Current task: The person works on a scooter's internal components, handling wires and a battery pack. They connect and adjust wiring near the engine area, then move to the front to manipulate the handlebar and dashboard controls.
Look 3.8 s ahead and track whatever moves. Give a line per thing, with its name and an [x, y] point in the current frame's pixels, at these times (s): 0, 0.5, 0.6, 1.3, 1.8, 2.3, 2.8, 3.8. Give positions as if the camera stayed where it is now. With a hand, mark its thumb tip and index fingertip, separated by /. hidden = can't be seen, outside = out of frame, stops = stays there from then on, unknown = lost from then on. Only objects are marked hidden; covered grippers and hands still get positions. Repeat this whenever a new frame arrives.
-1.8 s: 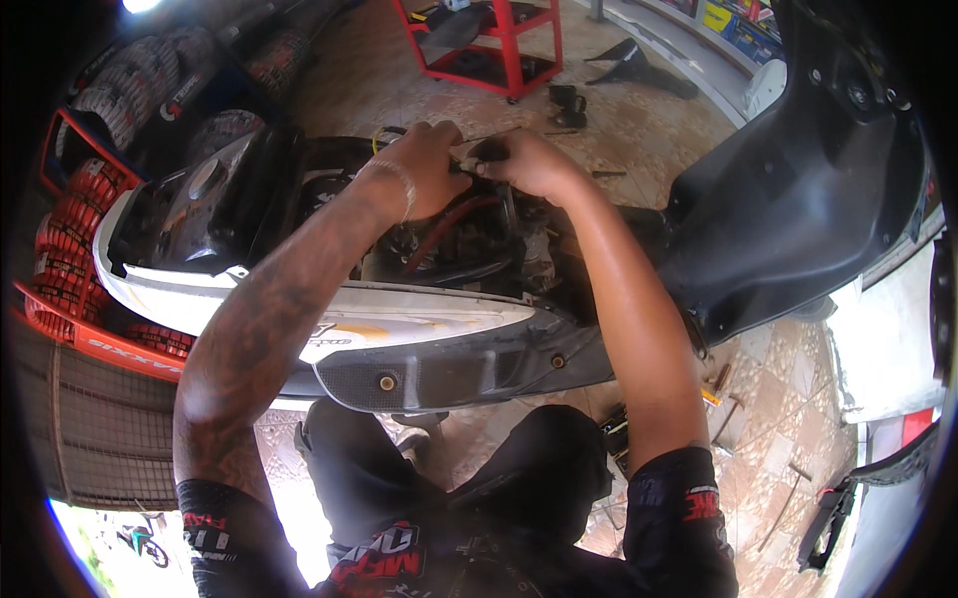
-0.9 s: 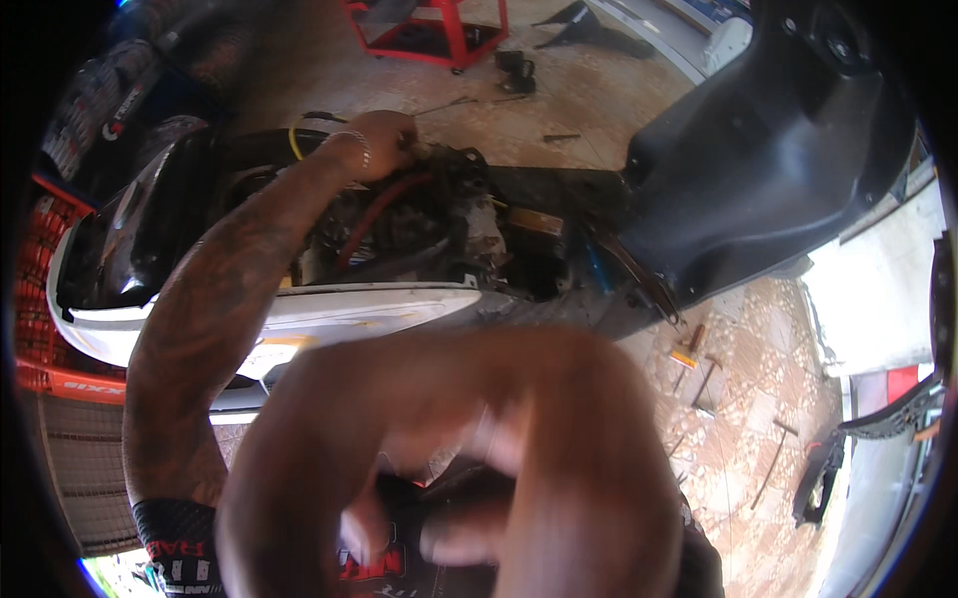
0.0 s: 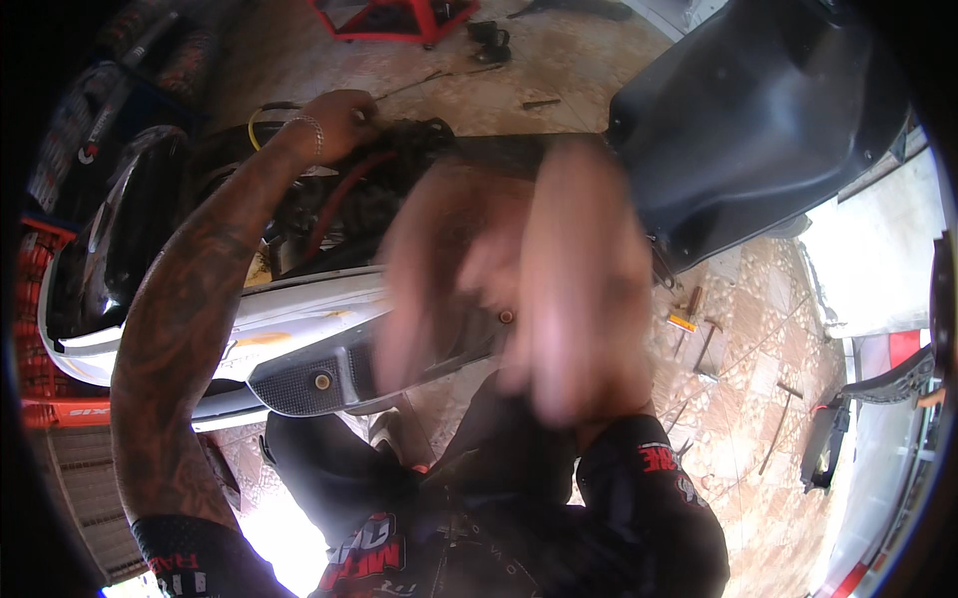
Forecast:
black battery with orange label: [510, 192] [517, 192] [517, 190] [521, 156] [462, 108] [456, 108] [487, 120] [591, 252]
right hand: [566, 273]/[523, 241] [497, 185]/[509, 192] [497, 194]/[506, 190] [520, 156]/[531, 114] [447, 135]/[484, 78] [441, 144]/[475, 79] [489, 112]/[508, 85] [593, 258]/[592, 236]

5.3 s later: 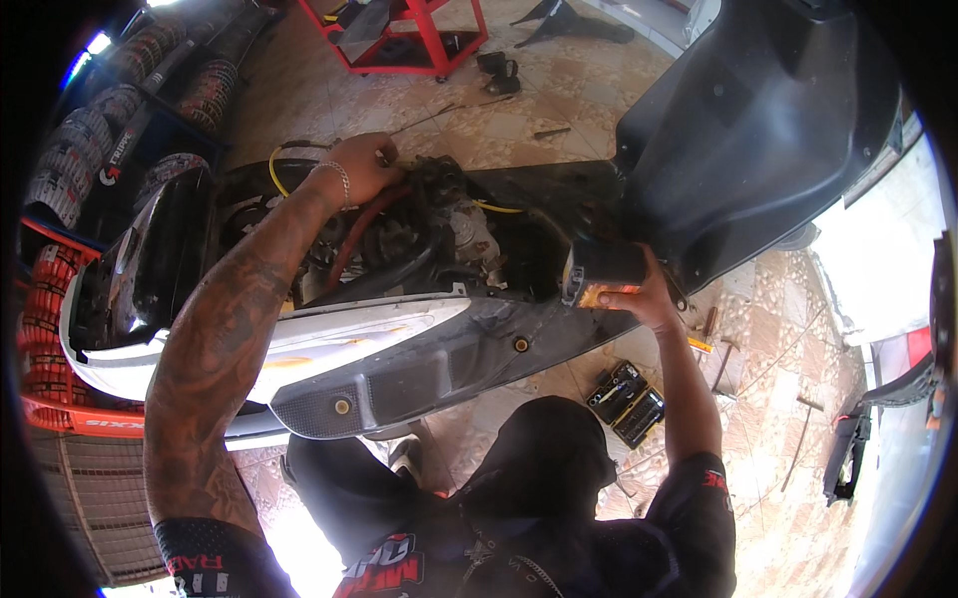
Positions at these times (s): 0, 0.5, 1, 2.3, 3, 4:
black battery with orange label: [603, 274] [521, 164] [481, 156] stops
right hand: [603, 301]/[621, 246] [516, 169]/[540, 132] [476, 167]/[495, 116] [473, 159]/[482, 115] [472, 156]/[480, 115] [467, 154]/[483, 123]

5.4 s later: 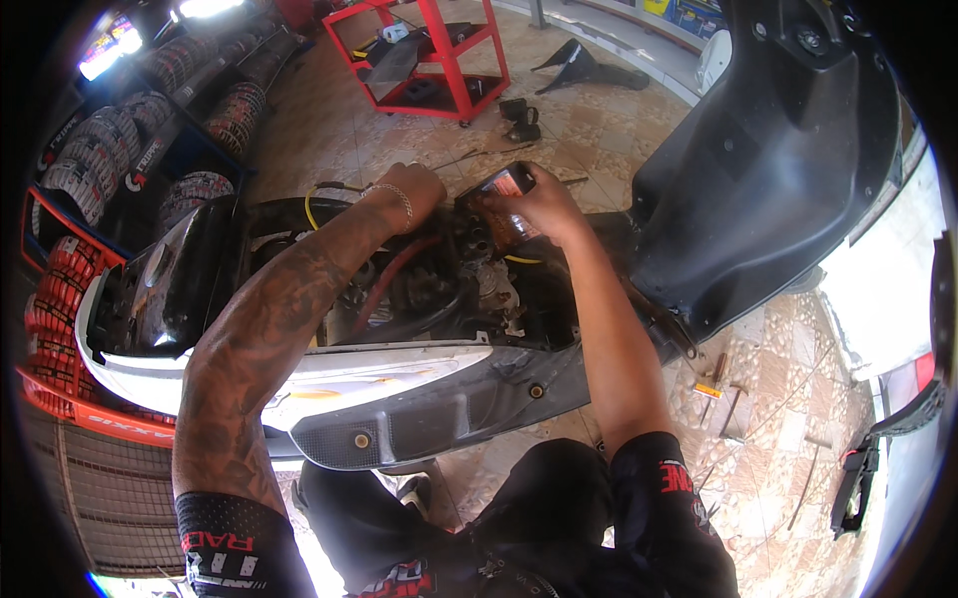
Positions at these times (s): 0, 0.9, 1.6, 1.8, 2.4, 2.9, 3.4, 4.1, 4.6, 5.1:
black battery with orange label: [500, 205] [500, 203] [500, 204] [500, 203] [500, 204] [500, 203] [500, 203] [501, 203] [503, 203] [603, 276]
right hand: [487, 203]/[506, 173] [487, 205]/[510, 170] [487, 206]/[515, 168] [486, 202]/[509, 174] [488, 204]/[508, 172] [488, 203]/[509, 175] [487, 203]/[506, 178] [490, 203]/[509, 177] [494, 202]/[511, 181] [631, 274]/[629, 251]

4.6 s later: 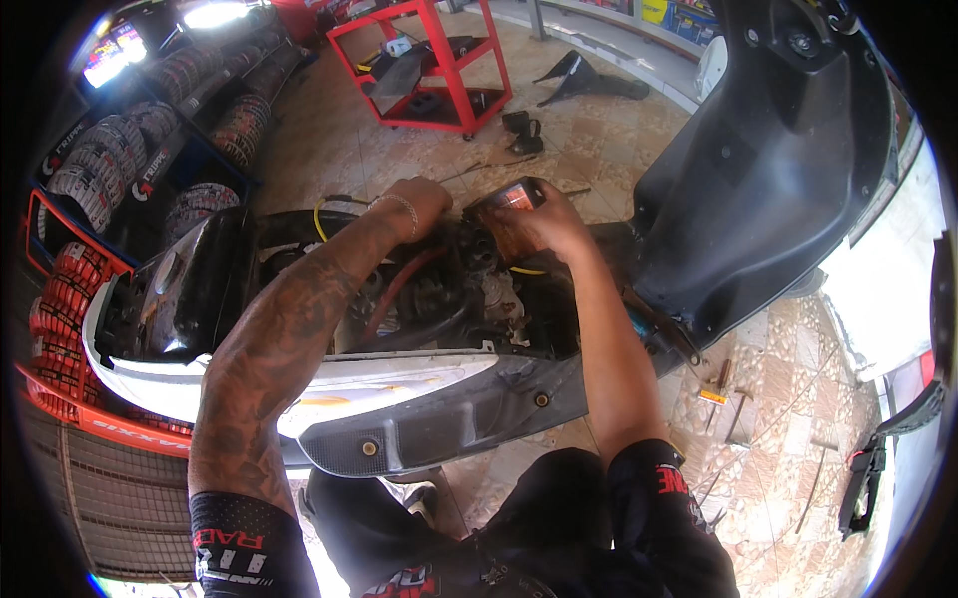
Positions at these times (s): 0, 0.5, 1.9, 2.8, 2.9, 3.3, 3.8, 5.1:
black battery with orange label: [507, 215] [605, 284] [677, 437] [624, 334] [625, 333] [627, 342] stops
left hand: [435, 217]/[437, 212] [434, 217]/[440, 212] [422, 216]/[426, 206] [440, 216]/[448, 207] [442, 218]/[449, 209] [450, 232]/[450, 216] [305, 306]/[291, 240] [201, 540]/[195, 509]
right hand: [498, 214]/[514, 193] [633, 282]/[631, 259] [676, 460]/[673, 430] [621, 357]/[670, 330] [622, 360]/[672, 328] [649, 524]/[662, 517] outside/[761, 590] [752, 154]/[789, 187]

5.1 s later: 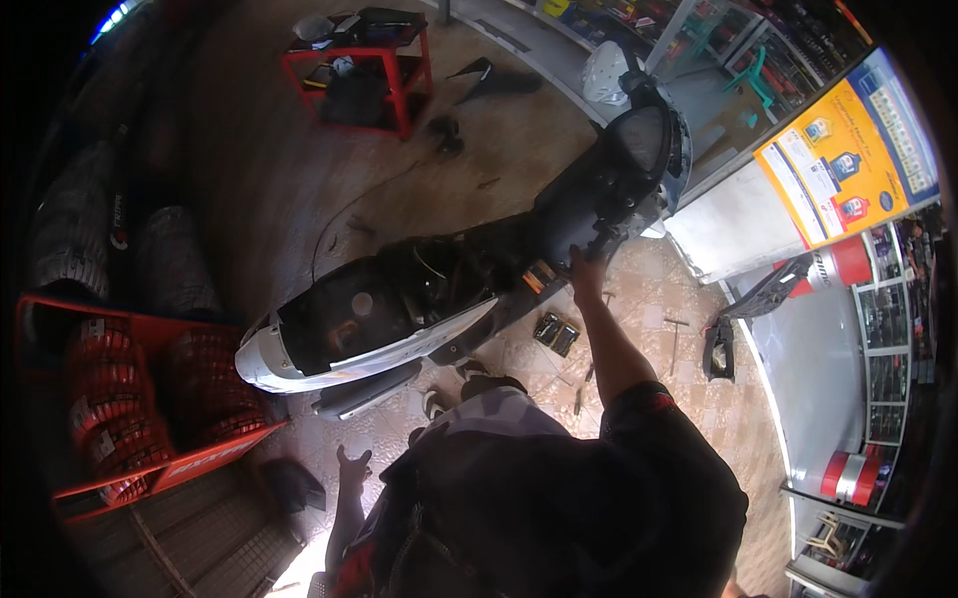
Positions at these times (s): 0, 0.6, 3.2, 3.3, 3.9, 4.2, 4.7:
left hand: [369, 454]/[343, 446] [394, 428]/[360, 424] [275, 490]/[271, 476] [270, 484]/[266, 471] [248, 450]/[248, 437] [234, 411]/[236, 398] [226, 310]/[234, 298]
right hand: [576, 247]/[589, 246] [620, 263]/[623, 253] [320, 332]/[335, 322] [319, 329]/[337, 322] [317, 327]/[335, 322] [320, 340]/[335, 333] [300, 340]/[316, 340]

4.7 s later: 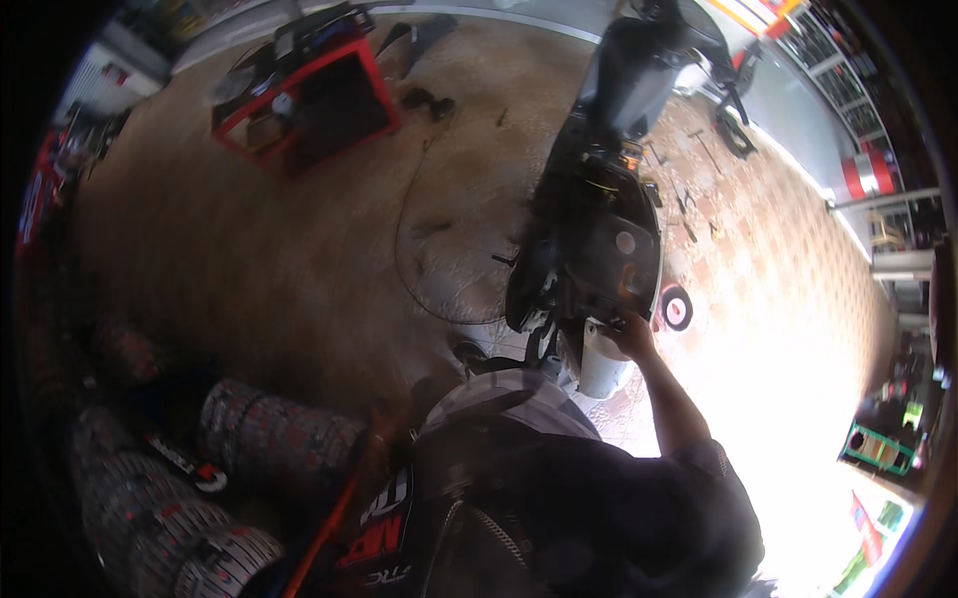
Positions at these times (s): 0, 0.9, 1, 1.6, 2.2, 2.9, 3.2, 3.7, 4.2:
left hand: [403, 414]/[399, 395] [364, 345]/[375, 329] [363, 345]/[375, 329] [359, 342]/[374, 329] [354, 338]/[368, 332] [372, 323]/[388, 311] [377, 301]/[393, 286] [360, 310]/[370, 295] [355, 330]/[373, 322]
right hand: [600, 328]/[608, 315] [618, 342]/[636, 339] [622, 339]/[638, 337] [622, 341]/[646, 348] [618, 363]/[626, 342] [607, 361]/[636, 367] [614, 353]/[627, 341] stops

